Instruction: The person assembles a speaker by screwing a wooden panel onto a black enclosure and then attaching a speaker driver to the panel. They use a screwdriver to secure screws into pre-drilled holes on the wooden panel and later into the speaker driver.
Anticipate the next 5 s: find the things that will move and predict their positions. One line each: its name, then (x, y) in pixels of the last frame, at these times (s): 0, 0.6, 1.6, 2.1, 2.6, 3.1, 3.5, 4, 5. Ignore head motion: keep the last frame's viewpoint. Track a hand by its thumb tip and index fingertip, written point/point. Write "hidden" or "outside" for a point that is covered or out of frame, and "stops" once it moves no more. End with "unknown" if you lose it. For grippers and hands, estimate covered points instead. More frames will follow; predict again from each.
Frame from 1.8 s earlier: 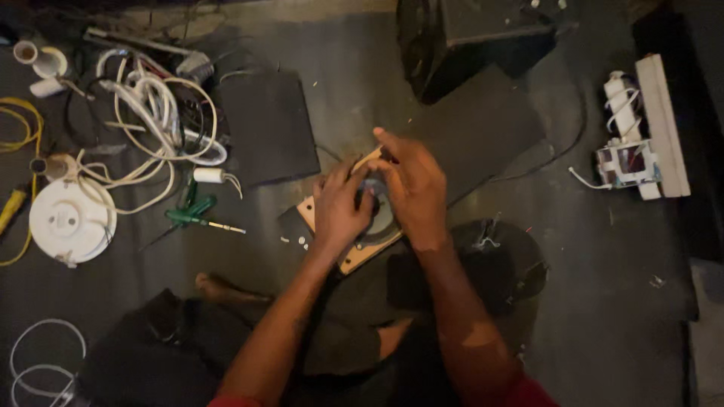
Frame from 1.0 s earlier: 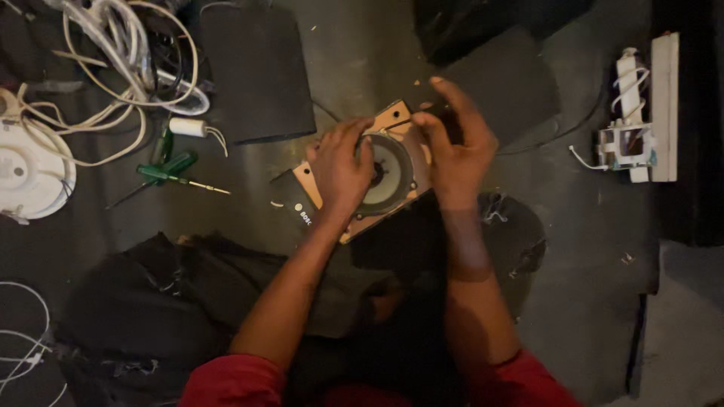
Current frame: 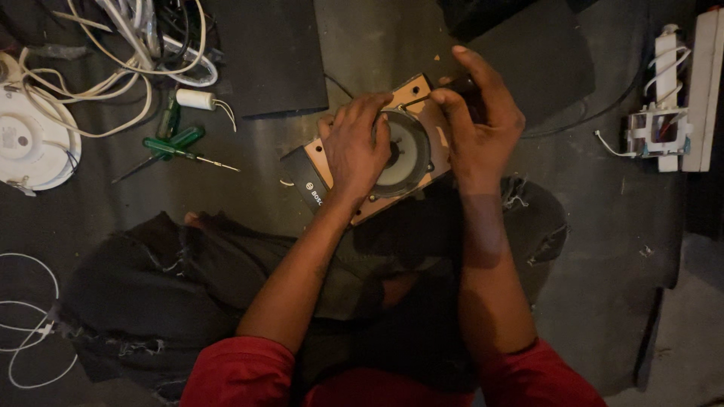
dark green screwdriver with dark shaft: (439, 94) (435, 95) (433, 98) (436, 97) (436, 97) (454, 89) (432, 100) (421, 77) (262, 82)
small metal screw: (402, 107) (402, 107) (402, 107) (402, 107) (402, 107) (400, 126) (399, 139) hidden hidden
left hand: (383, 119)/(386, 96) (385, 130)/(389, 96) (387, 132)/(391, 98) (386, 132)/(391, 98) (387, 131)/(391, 96) (411, 122)/(412, 97) (385, 133)/(406, 112) (393, 120)/(398, 109) (276, 127)/(252, 106)
right hand: (437, 88)/(461, 50) (417, 96)/(436, 57) (425, 94)/(455, 55) (428, 92)/(460, 57) (430, 90)/(458, 52) (455, 79)/(483, 47) (433, 86)/(451, 55) (411, 87)/(444, 41) (265, 100)/(262, 79)

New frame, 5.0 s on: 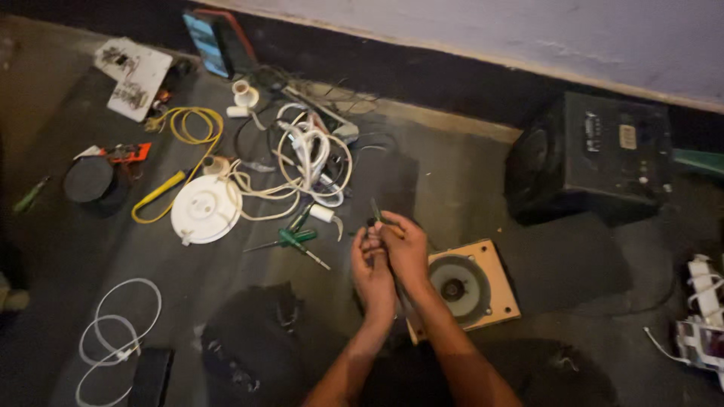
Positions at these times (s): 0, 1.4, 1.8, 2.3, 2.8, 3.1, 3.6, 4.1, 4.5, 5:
dark green screwdriver with dark shaft: (377, 215) (317, 235) (326, 226) stops
green screwdriver with shiny shaft: (303, 250) (303, 250) (323, 209) (369, 217) (458, 192) (486, 205) (517, 221) (507, 227) stops
small metal screw: hidden hidden hidden hidden (433, 224) (447, 232) (458, 238) (470, 244) stops
left hand: (378, 244)/(364, 227) (332, 237)/(317, 240) (347, 231)/(333, 215) (391, 236)/(384, 216) (432, 237)/(430, 235) (449, 236)/(443, 231) (459, 243)/(463, 232) (458, 244)/(465, 237) stops
right hand: (378, 226)/(377, 213) (327, 227)/(318, 227) (334, 217)/(330, 205) (381, 206)/(373, 210) (433, 223)/(449, 216) (454, 227)/(475, 208) (504, 215)/(518, 196) (500, 224)/(523, 201) (502, 226)/(524, 208) (498, 226)/(517, 207)

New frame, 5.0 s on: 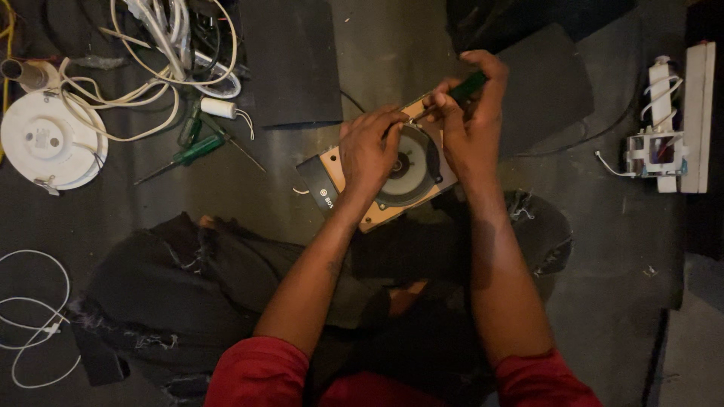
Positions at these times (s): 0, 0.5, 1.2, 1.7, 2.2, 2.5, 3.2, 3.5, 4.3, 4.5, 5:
green screwdriver with shiny shaft: (450, 97) (435, 108) (429, 109) hidden hidden hidden hidden hidden (455, 84) hidden hidden
left hand: (400, 124)/(402, 117) (401, 127)/(404, 117) (398, 123)/(402, 110) (398, 122)/(399, 108) (400, 113)/(406, 101) (408, 112)/(408, 97) (415, 99)/(422, 88) (419, 94)/(422, 82) (417, 94)/(427, 80) (415, 100)/(421, 90) (419, 96)/(422, 91)
right hand: (441, 91)/(463, 57) (417, 110)/(420, 77) (417, 109)/(421, 72) (414, 108)/(420, 66) (430, 102)/(420, 65) (445, 105)/(420, 64) (435, 93)/(429, 62) (433, 97)/(428, 63) (433, 84)/(448, 50) (437, 92)/(433, 61) (430, 94)/(433, 61)

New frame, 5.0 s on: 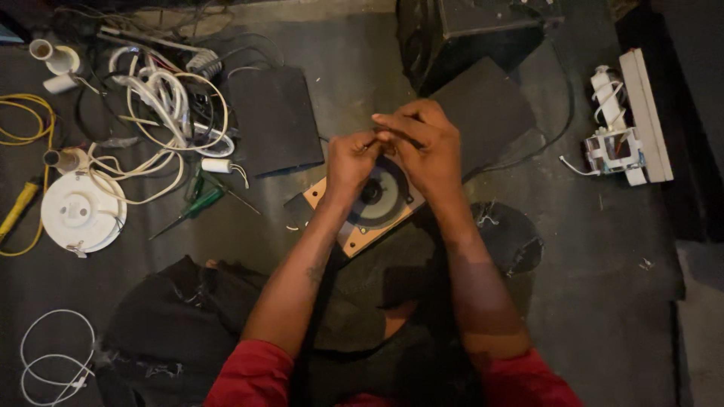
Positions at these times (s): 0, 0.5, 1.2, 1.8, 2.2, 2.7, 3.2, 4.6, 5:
right hand: (386, 133)/(380, 108) (382, 139)/(364, 123) (402, 136)/(380, 110) (384, 135)/(375, 112) (382, 140)/(377, 109) (382, 133)/(378, 103) (378, 135)/(375, 102) (394, 139)/(377, 115) (390, 137)/(380, 109)

